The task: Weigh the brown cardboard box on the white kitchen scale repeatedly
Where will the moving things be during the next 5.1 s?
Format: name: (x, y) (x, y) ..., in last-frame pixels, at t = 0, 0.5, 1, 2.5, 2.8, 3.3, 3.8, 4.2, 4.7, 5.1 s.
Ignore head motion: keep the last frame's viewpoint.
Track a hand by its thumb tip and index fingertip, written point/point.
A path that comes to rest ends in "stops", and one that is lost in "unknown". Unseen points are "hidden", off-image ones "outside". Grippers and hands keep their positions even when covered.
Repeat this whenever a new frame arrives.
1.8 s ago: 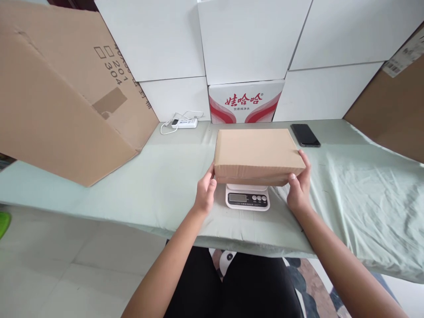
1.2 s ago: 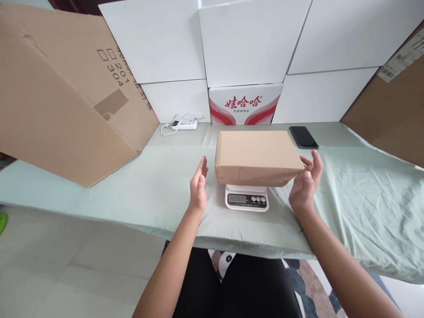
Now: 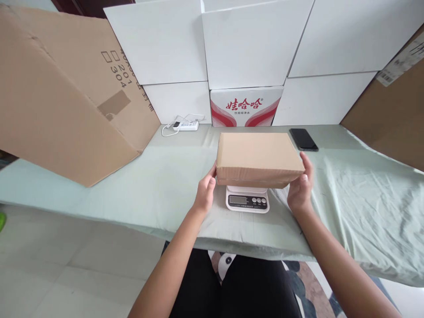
small brown cardboard box: (258, 160) (262, 137) (249, 139) stops
left hand: (213, 174)/(222, 161) (212, 157)/(222, 143) (219, 144)/(224, 142) (206, 142)/(212, 140) (206, 142)/(213, 140) (209, 143)/(215, 141) (211, 143)/(217, 142) (212, 142)/(218, 142) (213, 143)/(219, 142) (217, 143)/(223, 142)
right hand: (301, 173)/(297, 154) (294, 156)/(305, 130) (268, 147)/(277, 131) (283, 143)/(283, 138) (283, 143)/(281, 139) (283, 143)/(281, 140) (283, 143)/(280, 140) (286, 141)/(280, 140) (294, 140)/(281, 140) (277, 144)/(271, 138)

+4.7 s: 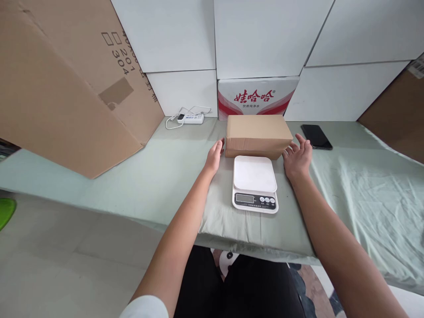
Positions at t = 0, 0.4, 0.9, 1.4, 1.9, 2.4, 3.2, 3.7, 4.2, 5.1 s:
small brown cardboard box: (258, 136) (258, 136) (268, 142) (268, 157) (267, 156) (266, 157) (267, 157) (267, 157) (267, 157) (259, 134)
left hand: (220, 137)/(226, 137) (224, 138)/(230, 137) (219, 160)/(228, 144) (218, 174)/(227, 158) (219, 176)/(227, 159) (217, 175)/(221, 155) (213, 173)/(218, 153) (215, 173)/(221, 155) (215, 171)/(223, 155) (226, 139)/(231, 136)
right hand: (309, 137)/(293, 137) (290, 140)/(282, 134) (297, 166)/(313, 137) (299, 177)/(310, 153) (300, 178)/(309, 153) (305, 177)/(312, 152) (312, 173)/(315, 151) (313, 173)/(313, 151) (311, 175)/(309, 152) (282, 144)/(291, 126)

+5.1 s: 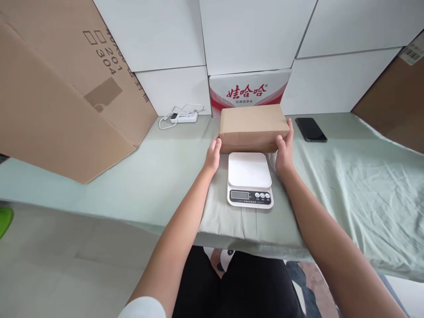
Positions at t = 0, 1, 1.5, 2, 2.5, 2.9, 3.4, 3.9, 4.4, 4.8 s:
small brown cardboard box: (253, 129) (252, 132) (252, 132) (252, 132) (252, 132) (252, 131) (256, 130) (258, 151) stops
left hand: (219, 136)/(225, 133) (195, 129)/(202, 128) (202, 134)/(209, 131) (206, 134)/(214, 133) (210, 133)/(218, 133) (218, 135)/(226, 134) (214, 145)/(222, 134) (209, 171)/(218, 155) (199, 168)/(205, 150) (195, 166)/(204, 150)
right hand: (275, 138)/(285, 119) (313, 132)/(312, 125) (301, 132)/(295, 127) (299, 132)/(292, 127) (301, 130)/(289, 125) (286, 133)/(274, 124) (292, 143)/(290, 123) (295, 169)/(296, 146) (311, 166)/(316, 141) (313, 166)/(310, 142)

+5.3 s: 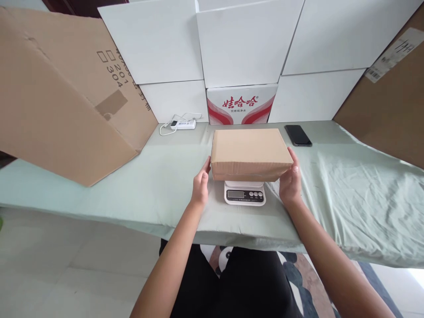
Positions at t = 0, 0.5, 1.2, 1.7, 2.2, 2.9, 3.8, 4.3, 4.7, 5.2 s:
small brown cardboard box: (250, 155) (251, 155) (245, 131) (243, 136) stops
left hand: (205, 170)/(212, 157) (209, 171)/(217, 159) (216, 142)/(220, 135) (215, 141)/(221, 140) (215, 142)/(219, 141) (194, 137)/(200, 146) (182, 141)/(178, 155) unknown
right hand: (294, 166)/(286, 148) (293, 167)/(285, 149) (272, 136)/(273, 120) (267, 140)/(267, 126) (268, 138)/(268, 128) (301, 135)/(280, 137) (293, 140)/(292, 154) (287, 139)/(291, 153) (291, 137)/(291, 153) (298, 135)/(291, 151)

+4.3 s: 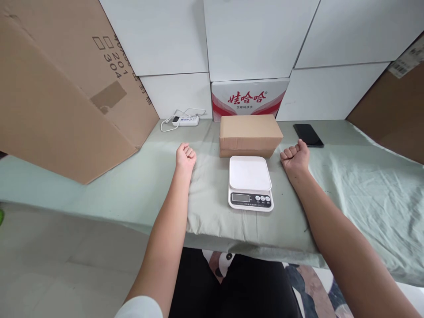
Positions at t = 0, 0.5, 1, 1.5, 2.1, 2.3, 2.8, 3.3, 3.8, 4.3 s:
small brown cardboard box: (250, 136) (250, 136) (250, 136) (250, 136) (251, 135) (249, 135) (249, 135) (259, 140) (261, 157) (261, 156)
right hand: (297, 138)/(301, 155) (302, 137)/(301, 154) (310, 135)/(301, 152) (309, 136)/(299, 150) (277, 138)/(273, 133) (272, 140)/(272, 129) (271, 140)/(273, 127) (286, 152)/(300, 127) (290, 171)/(296, 148) (315, 170)/(316, 148)

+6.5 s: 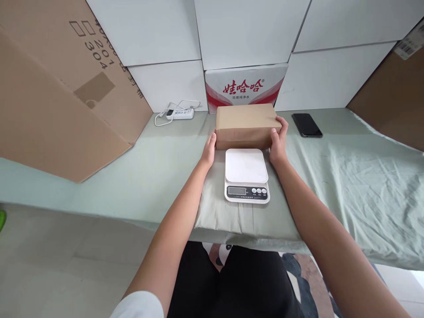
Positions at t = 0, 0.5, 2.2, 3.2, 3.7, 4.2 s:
left hand: (213, 129)/(222, 125) (195, 128)/(200, 122) (196, 126)/(206, 123) (194, 127)/(205, 123) (207, 130)/(217, 128) (210, 130)/(219, 127)
right hand: (271, 130)/(274, 118) (290, 125)/(297, 113) (292, 128)/(298, 110) (283, 128)/(281, 117) (275, 130)/(270, 120) (275, 132)/(273, 118)

